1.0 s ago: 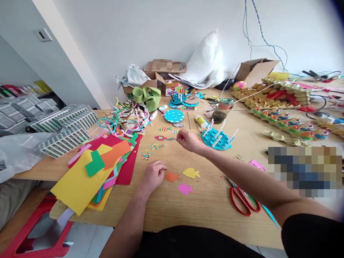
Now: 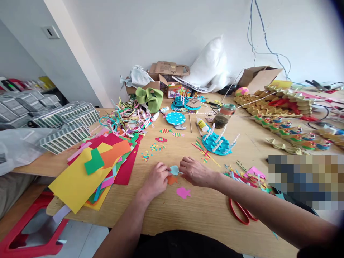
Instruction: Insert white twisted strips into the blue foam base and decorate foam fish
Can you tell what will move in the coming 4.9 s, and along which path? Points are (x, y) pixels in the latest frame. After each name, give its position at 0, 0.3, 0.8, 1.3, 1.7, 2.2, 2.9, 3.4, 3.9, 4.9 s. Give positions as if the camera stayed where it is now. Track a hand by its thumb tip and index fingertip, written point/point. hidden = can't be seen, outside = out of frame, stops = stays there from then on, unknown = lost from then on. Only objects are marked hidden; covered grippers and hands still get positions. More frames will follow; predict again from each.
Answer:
red foam fish: (161, 140) (161, 140) (160, 139) (155, 161) (154, 172) (159, 172) stops
light pink foam fish: (178, 135) (178, 135) (178, 135) (178, 135) (178, 135) (178, 135) (177, 134) (178, 135) (189, 162) (191, 166)
left hand: (165, 177)/(175, 177) (165, 177)/(174, 176) (165, 177)/(174, 177) (138, 160)/(144, 159) (140, 160)/(146, 159) (148, 162)/(155, 163) (150, 163)/(157, 164) (150, 163)/(157, 164) stops
right hand: (181, 174)/(182, 174) (168, 146)/(168, 145) (163, 141)/(164, 140) (162, 160)/(161, 163) (162, 176)/(161, 177) (179, 135)/(179, 133) (179, 138)/(178, 134) (178, 139)/(179, 136) (191, 161)/(189, 163) (184, 153)/(181, 152)

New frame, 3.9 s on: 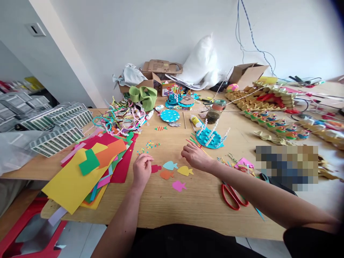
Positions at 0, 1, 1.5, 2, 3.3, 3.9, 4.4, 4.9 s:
green striped foam fish: (161, 128) (161, 128) (161, 128) (161, 128) hidden (157, 141) (155, 162) (158, 164)
left hand: (147, 160)/(153, 162) (148, 161)/(155, 162) (148, 161)/(154, 162) (148, 161)/(154, 162) (147, 161)/(154, 162) (149, 156)/(150, 152) (156, 159)/(159, 158) (157, 160)/(159, 160)
right hand: (185, 156)/(184, 158) (179, 149)/(176, 148) (156, 128)/(157, 125) unknown

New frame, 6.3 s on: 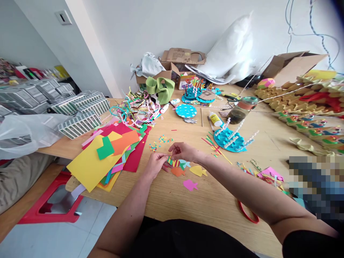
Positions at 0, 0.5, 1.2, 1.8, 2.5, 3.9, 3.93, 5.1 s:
green striped foam fish: (174, 163) (173, 161) (173, 159) (170, 155) stops
glue bottle with yellow label: (216, 120) (216, 120) (216, 120) (205, 104) (211, 128) (200, 135) (200, 134) (179, 146)
small yellow foam strip: (171, 157) (183, 143) stops
left hand: (170, 157)/(171, 158) (169, 156)/(172, 157) (168, 154)/(170, 156) (165, 152)/(166, 152) (166, 154)/(165, 152) (166, 155)/(166, 152) stops
right hand: (171, 160)/(170, 153) (174, 146)/(174, 143) unknown

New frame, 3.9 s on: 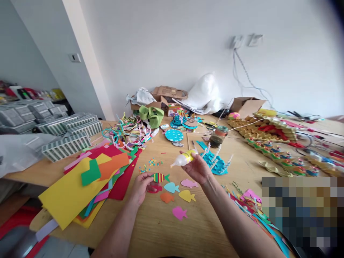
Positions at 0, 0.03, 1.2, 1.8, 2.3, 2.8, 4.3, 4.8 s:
green striped foam fish: (159, 178) (159, 178) (158, 179) (158, 179) (159, 180) (159, 179) (145, 224) (145, 224)
glue bottle with yellow label: (185, 158) (184, 158) (159, 170) (157, 172) (157, 172) (162, 167) (181, 190) (186, 191)
left hand: (155, 178)/(156, 175) (155, 178)/(156, 176) (155, 179)/(158, 177) (155, 179)/(158, 177) (156, 179)/(158, 176) (156, 179)/(158, 176) (154, 200)/(158, 197) (155, 199)/(157, 206)
right hand: (191, 153)/(190, 152) (192, 152)/(191, 152) (162, 173)/(166, 168) (160, 174)/(165, 170) (160, 174)/(167, 170) (167, 167)/(172, 166) (187, 178)/(185, 177) (188, 179)/(185, 180)

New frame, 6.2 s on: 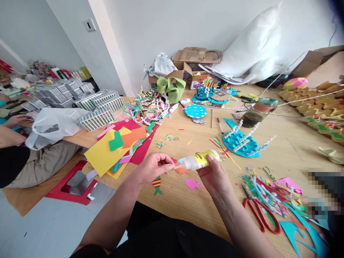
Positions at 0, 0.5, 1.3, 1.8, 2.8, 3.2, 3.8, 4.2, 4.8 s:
glue bottle with yellow label: (199, 160) (189, 163) (170, 163) (164, 168) (160, 169) stops
left hand: (176, 167)/(174, 169) (173, 164)/(171, 168) (148, 187)/(157, 183) (151, 193)/(159, 184) (151, 192)/(159, 185) (151, 192)/(159, 185) (153, 194)/(160, 184) stops
right hand: (207, 154)/(206, 154) (198, 155)/(195, 158) (165, 167)/(170, 165) (159, 176)/(160, 166) (155, 176)/(157, 167) stops

